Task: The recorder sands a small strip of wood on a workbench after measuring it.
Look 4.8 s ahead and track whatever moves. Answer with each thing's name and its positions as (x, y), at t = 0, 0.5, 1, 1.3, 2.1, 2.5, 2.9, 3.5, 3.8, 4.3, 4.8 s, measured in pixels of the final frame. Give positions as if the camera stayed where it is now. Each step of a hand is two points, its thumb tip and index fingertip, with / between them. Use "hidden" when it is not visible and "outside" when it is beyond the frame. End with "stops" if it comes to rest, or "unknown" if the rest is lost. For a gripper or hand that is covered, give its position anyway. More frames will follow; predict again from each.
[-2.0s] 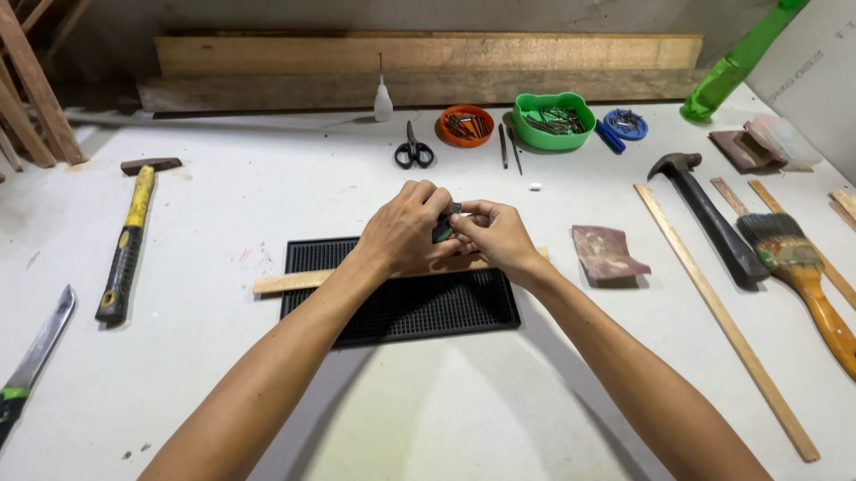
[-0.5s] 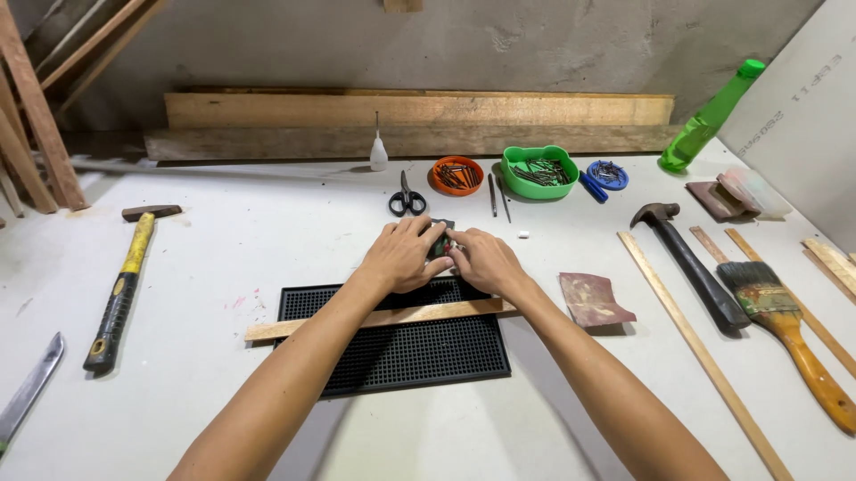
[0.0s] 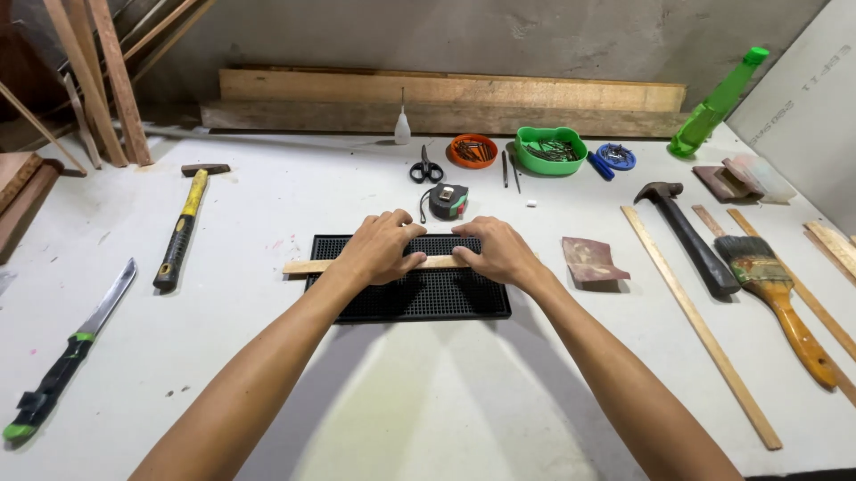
worn reddish piece of sandpaper: (593, 261) (593, 261) (593, 261) (593, 261) (593, 261) (593, 261) (593, 261) (601, 256) (609, 256) (614, 241) (470, 235)
left hand: (422, 259)/(423, 231) (367, 269)/(368, 258) (364, 273)/(364, 271) (361, 274)/(363, 269) (349, 266)/(356, 264) (366, 277)/(361, 263) (495, 285)/(499, 240) (599, 280)/(582, 229) (600, 286)/(594, 240) (604, 248)/(608, 242) (460, 244)/(458, 240)
right hand: (457, 252)/(455, 233) (438, 267)/(437, 262) (439, 275)/(441, 268) (437, 273)/(437, 266) (432, 266)/(431, 263) (442, 281)/(437, 258) (557, 285)/(556, 239) (614, 296)/(607, 228) (618, 282)/(607, 225) (617, 249)/(617, 240) (477, 241)/(479, 234)

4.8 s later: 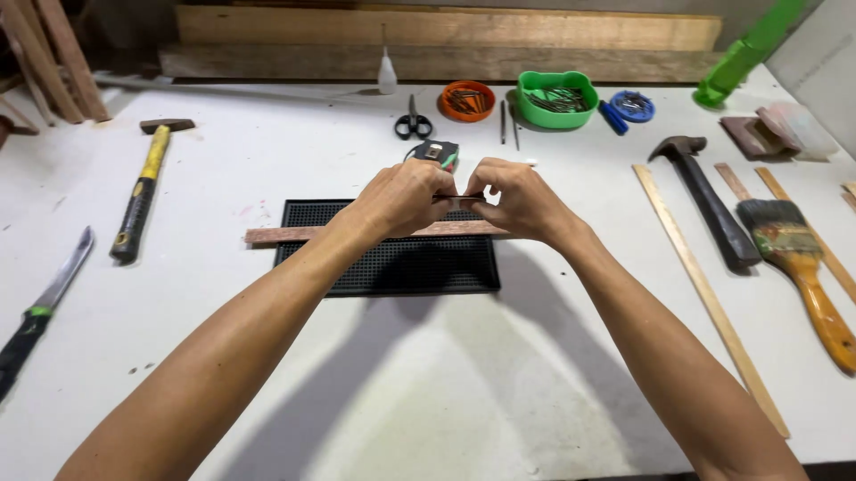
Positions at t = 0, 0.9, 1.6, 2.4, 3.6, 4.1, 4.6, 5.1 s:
worn reddish piece of sandpaper: (461, 198) (347, 227) (340, 231) (284, 232) (394, 227) (292, 233) (373, 227) (382, 229)
left hand: (450, 207)/(448, 203) (331, 235)/(342, 229) (323, 240)/(334, 235) (269, 239)/(279, 236) (376, 235)/(389, 232) (276, 240)/(285, 240) (357, 233)/(365, 237) (362, 233)/(369, 241)
right hand: (469, 205)/(472, 197) (373, 238)/(358, 233) (365, 243)/(350, 238) (314, 244)/(300, 240) (424, 243)/(405, 235) (327, 242)/(310, 237) (406, 242)/(389, 235) (413, 244)/(396, 237)

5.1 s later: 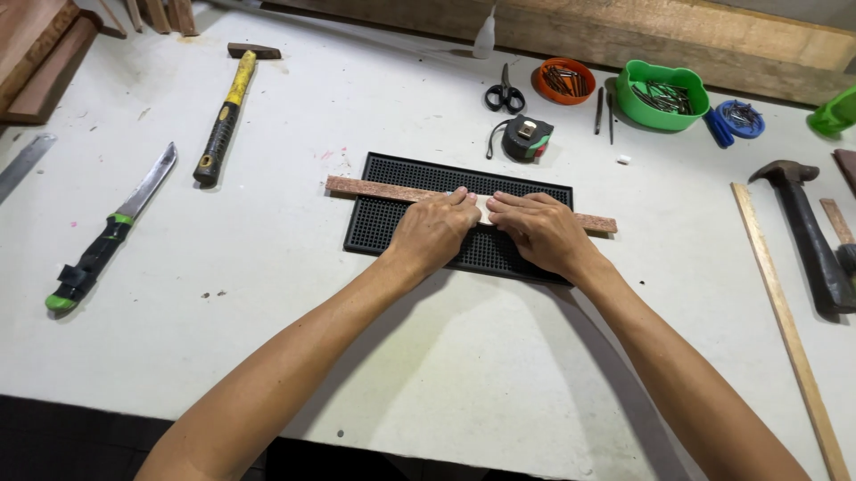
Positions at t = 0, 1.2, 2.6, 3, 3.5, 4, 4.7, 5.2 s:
worn reddish piece of sandpaper: (483, 208) (535, 219) (399, 199) (394, 199) (396, 201) (400, 202) (336, 195) (421, 203)
left hand: (462, 210)/(466, 219) (515, 223)/(516, 222) (396, 196)/(388, 174) (393, 197)/(386, 187) (396, 199)/(386, 182) (398, 199)/(389, 190) (337, 195)/(329, 183) (415, 199)/(406, 199)
right hand: (507, 229)/(492, 219) (554, 242)/(541, 229) (417, 215)/(404, 202) (408, 223)/(400, 205) (415, 235)/(401, 201) (417, 237)/(405, 202) (358, 237)/(344, 194) (439, 244)/(428, 203)

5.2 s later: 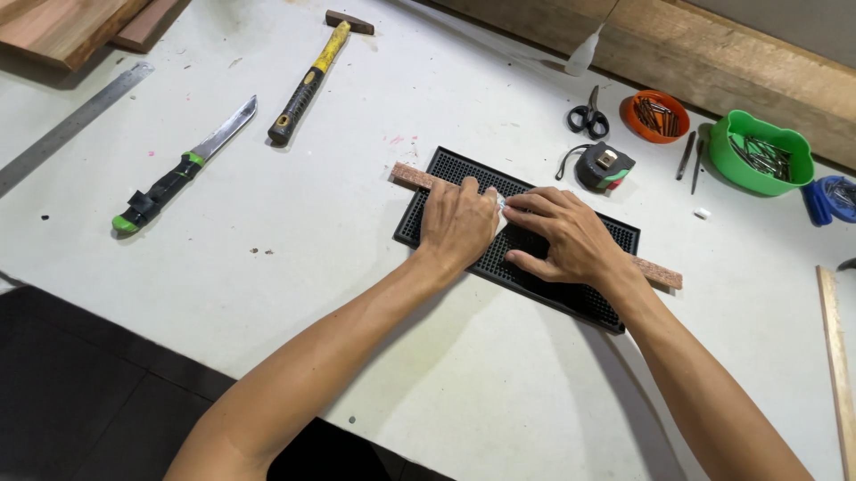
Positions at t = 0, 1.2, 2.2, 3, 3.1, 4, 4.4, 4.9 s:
worn reddish piece of sandpaper: (500, 210) (533, 221) (467, 200) (538, 226) (515, 217) (631, 264) (598, 251) (677, 279)
left hand: (495, 204)/(484, 201) (532, 216)/(522, 208) (466, 196)/(460, 182) (537, 225)/(540, 212) (512, 217)/(516, 205) (630, 271)/(638, 255) (590, 257)/(596, 240) (677, 286)/(682, 267)
right hand: (510, 256)/(508, 212) (539, 271)/(541, 222) (477, 250)/(476, 203) (538, 278)/(544, 231) (514, 268)/(520, 221) (614, 307)/(632, 271) (581, 296)/(599, 253) (660, 326)/(677, 285)

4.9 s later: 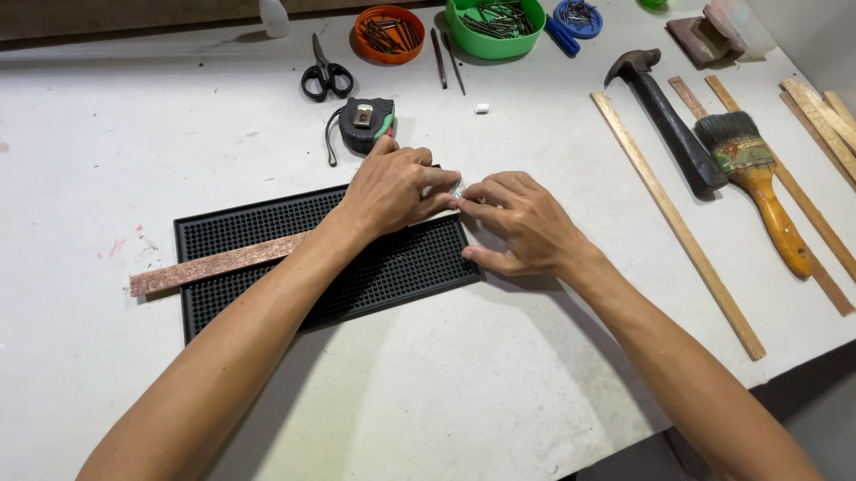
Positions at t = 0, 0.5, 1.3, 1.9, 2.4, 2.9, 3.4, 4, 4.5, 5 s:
worn reddish piece of sandpaper: (453, 198) (336, 212) (449, 196) (323, 213) (323, 216) (428, 199) (288, 221) (199, 234) (238, 237) (187, 242)
left hand: (458, 204)/(455, 180) (336, 220)/(334, 196) (452, 205)/(450, 182) (324, 223)/(319, 198) (325, 225)/(321, 199) (430, 207)/(427, 183) (291, 229)/(285, 203) (200, 234)/(193, 215) (259, 250)/(261, 239) (196, 262)/(204, 255)
right hand: (462, 251)/(455, 204) (349, 270)/(345, 218) (459, 250)/(452, 207) (340, 272)/(335, 222) (342, 273)/(336, 226) (439, 255)/(432, 213) (311, 277)/(302, 229) (269, 268)/(225, 190) (290, 259)/(277, 242) (245, 250)/(221, 244)

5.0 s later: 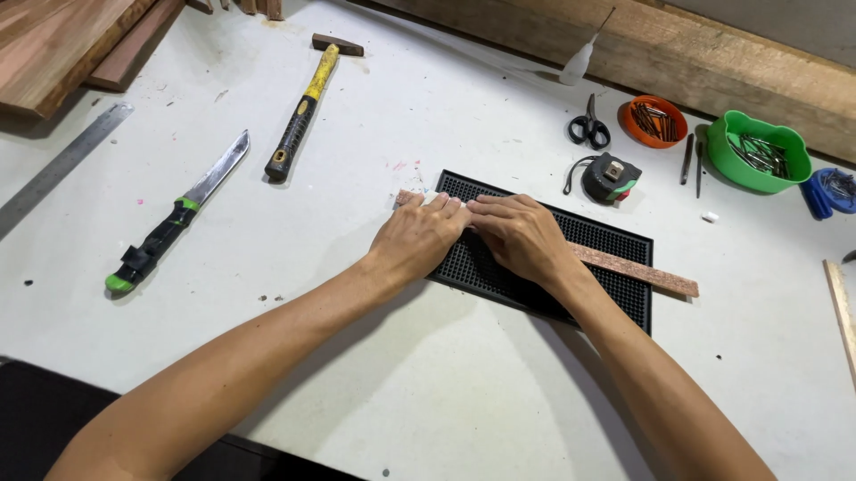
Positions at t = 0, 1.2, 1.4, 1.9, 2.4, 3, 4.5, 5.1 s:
short wooden strip with one pale and one reddish face: (542, 243) (542, 243) (542, 243) (542, 243) (542, 243) (542, 243) (558, 242) (557, 226)
worn reddish piece of sandpaper: (451, 203) (588, 281) (713, 348) outside outside outside (837, 379) (837, 379)
left hand: (449, 220)/(453, 218) (568, 267)/(571, 239) (682, 326)/(683, 304) outside (829, 373)/(803, 373) (816, 427)/(832, 363) (529, 232)/(516, 229) (528, 234)/(525, 216)
right hand: (483, 231)/(471, 218) (608, 264)/(608, 243) (724, 321)/(723, 298) outside (846, 379)/outside (835, 399)/(852, 393) (583, 254)/(587, 251) (585, 249)/(586, 231)

